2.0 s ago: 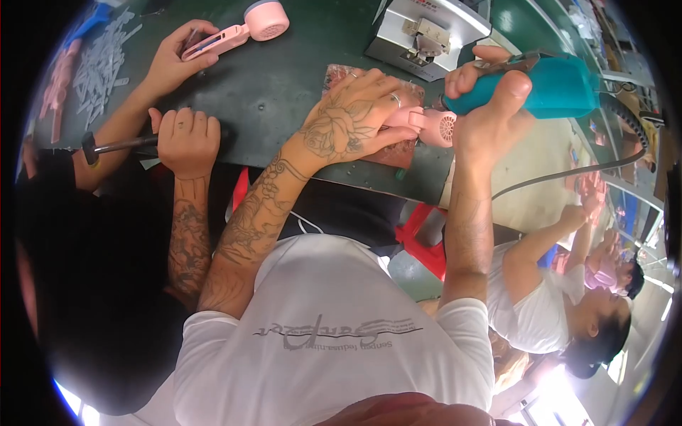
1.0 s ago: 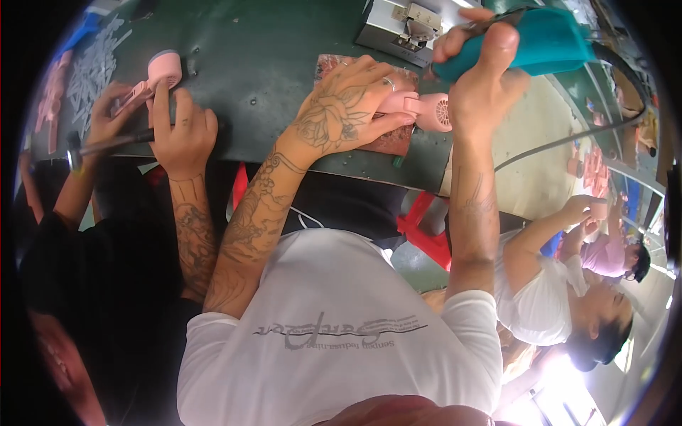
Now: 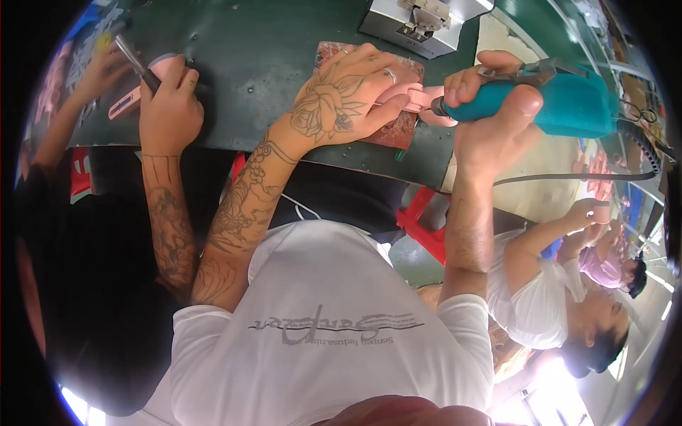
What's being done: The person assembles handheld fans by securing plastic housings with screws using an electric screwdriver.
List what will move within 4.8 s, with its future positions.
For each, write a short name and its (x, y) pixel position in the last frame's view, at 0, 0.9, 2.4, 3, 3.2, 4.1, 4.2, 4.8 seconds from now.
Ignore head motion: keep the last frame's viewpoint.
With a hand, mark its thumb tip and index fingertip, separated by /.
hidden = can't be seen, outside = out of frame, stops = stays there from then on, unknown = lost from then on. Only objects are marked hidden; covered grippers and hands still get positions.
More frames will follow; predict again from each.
teal electric screwdriver: (538, 103) (524, 94) (535, 225) (564, 67) (525, 5) (531, 72) (528, 74) (529, 49)
pink handheld fan: (410, 100) (419, 113) (145, 83) stops
pink handheld fan: hidden hidden (531, 136) (425, 105) (414, 99) (420, 99) stops
left hand: (400, 101)/(414, 81) (404, 112)/(412, 95) (515, 133)/(512, 111) (412, 116)/(410, 89) (417, 116)/(412, 85) (413, 117)/(410, 84) (412, 117)/(402, 87) (410, 110)/(407, 83)
right hand: (529, 89)/(481, 54) (530, 93)/(476, 72) (525, 233)/(507, 184) (566, 54)/(507, 18) outside (513, 56)/(471, 43) (511, 55)/(469, 49) (509, 22)/(469, 22)

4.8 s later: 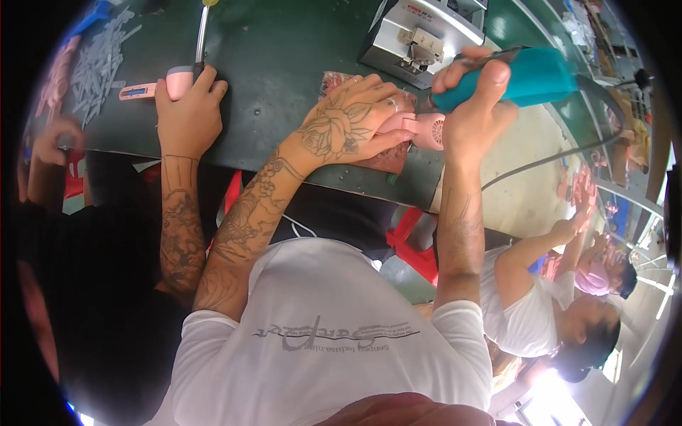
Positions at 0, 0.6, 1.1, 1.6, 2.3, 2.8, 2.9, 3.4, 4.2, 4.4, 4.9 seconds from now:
teal electric screwdriver: (511, 80) (517, 49) (505, 51) (512, 129) (500, 118) (511, 230) (508, 228) (506, 242) (535, 183) (541, 103) (502, 38)
pink handheld fan: (413, 127) (409, 129) (410, 128) (409, 128) (415, 125) (261, 40) (148, 39) stops
pink handheld fan: hidden hidden hidden hidden (515, 159) (515, 159) (515, 159) (515, 151) (419, 137) (415, 131) (411, 126)
left hand: (403, 136)/(401, 110) (401, 131)/(409, 112) (397, 131)/(401, 113) (395, 133)/(400, 115) (398, 134)/(401, 116) (241, 55)/(255, 35) (272, 36)/(286, 15) (518, 165)/(504, 141) (410, 130)/(406, 117) (403, 138)/(404, 110) (408, 141)/(401, 111)
right hand: (495, 57)/(460, 55) (499, 24)/(467, 15) (492, 35)/(457, 33) (500, 121)/(464, 91) (485, 117)/(455, 102) (502, 248)/(474, 195) (494, 245)/(470, 192) (488, 258)/(468, 207) (556, 197)/(509, 140) (551, 90)/(506, 60) (480, 22)/(454, 25)

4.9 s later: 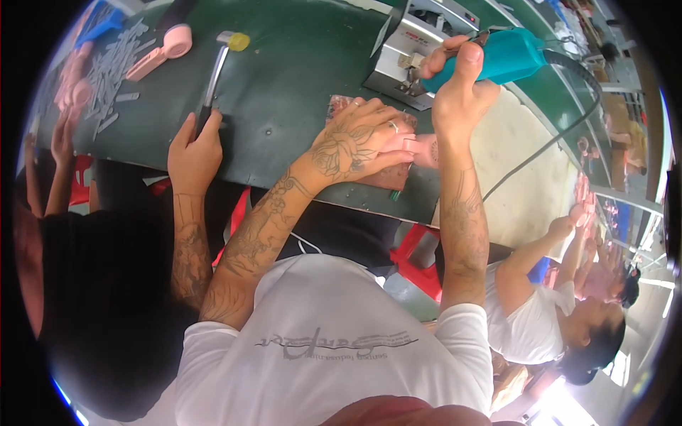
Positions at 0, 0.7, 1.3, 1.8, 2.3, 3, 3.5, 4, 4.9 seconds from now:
teal electric screwdriver: (492, 60) (501, 118) (497, 98) (497, 57) (513, 142) (503, 130) (525, 250) (517, 251) (543, 184)
pink handheld fan: (411, 146) (412, 147) (413, 146) (412, 148) (412, 147) (411, 143) (290, 65) (234, 50) (234, 50)
pink handheld fan: hidden hidden hidden hidden hidden (499, 174) (499, 174) (500, 157) (434, 153)
left hand: (408, 160)/(401, 132) (406, 164)/(396, 134) (405, 159)/(400, 134) (404, 155)/(405, 135) (397, 149)/(402, 134) (399, 146)/(405, 129) (273, 72)/(283, 58) (502, 173)/(486, 150) (403, 148)/(407, 140)
right hand: (472, 46)/(449, 49) (485, 104)/(456, 97) (479, 81)/(452, 80) (476, 37)/(449, 42) (489, 124)/(464, 109) (478, 127)/(447, 121) (525, 278)/(498, 219) (509, 269)/(485, 214) (563, 199)/(513, 131)

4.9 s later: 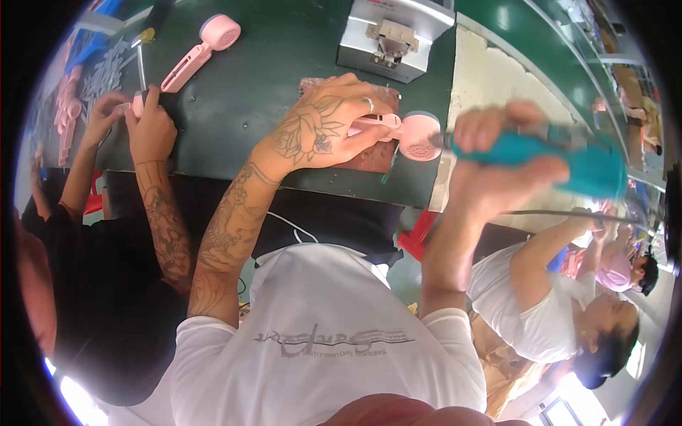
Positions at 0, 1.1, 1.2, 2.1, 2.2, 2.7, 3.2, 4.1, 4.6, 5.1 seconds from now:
teal electric screwdriver: (543, 160) (482, 70) (481, 70) (474, 8) (459, 2) (494, 102) (494, 110) (482, 99) (546, 121) (507, 71)
pink handheld fan: (396, 130) (381, 120) (380, 120) (380, 121) (380, 120) (380, 118) (384, 118) (381, 116) (282, 75) (181, 63)
left hand: (381, 127)/(386, 119) (384, 135)/(384, 107) (383, 134)/(383, 107) (378, 130)/(384, 106) (378, 131)/(384, 107) (376, 129)/(380, 110) (375, 128)/(384, 110) (376, 123)/(383, 105) (262, 81)/(270, 62) (313, 7)/outside
right hand: (570, 179)/(501, 95) (455, 55)/(432, 51) (452, 55)/(430, 53) outside outside/(406, 4) (473, 84)/(440, 67) (471, 104)/(441, 82) (443, 91)/(425, 88) (545, 96)/(526, 77) (480, 54)/(483, 50)

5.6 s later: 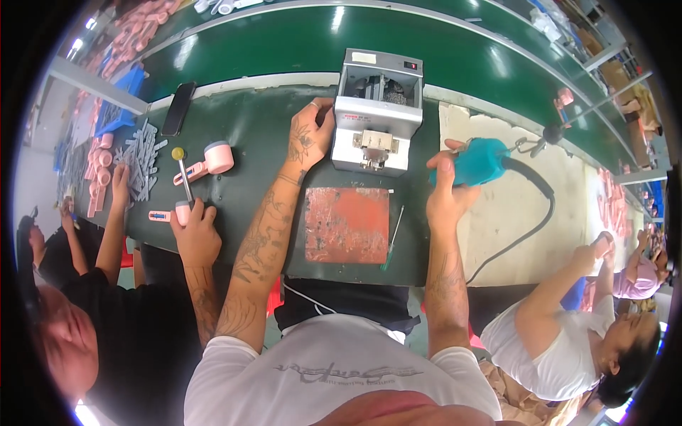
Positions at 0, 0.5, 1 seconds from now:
teal electric screwdriver: (474, 164) (471, 172) (485, 187)
right hand: (439, 155)/(449, 143) (436, 164)/(451, 146) (451, 174)/(465, 154)

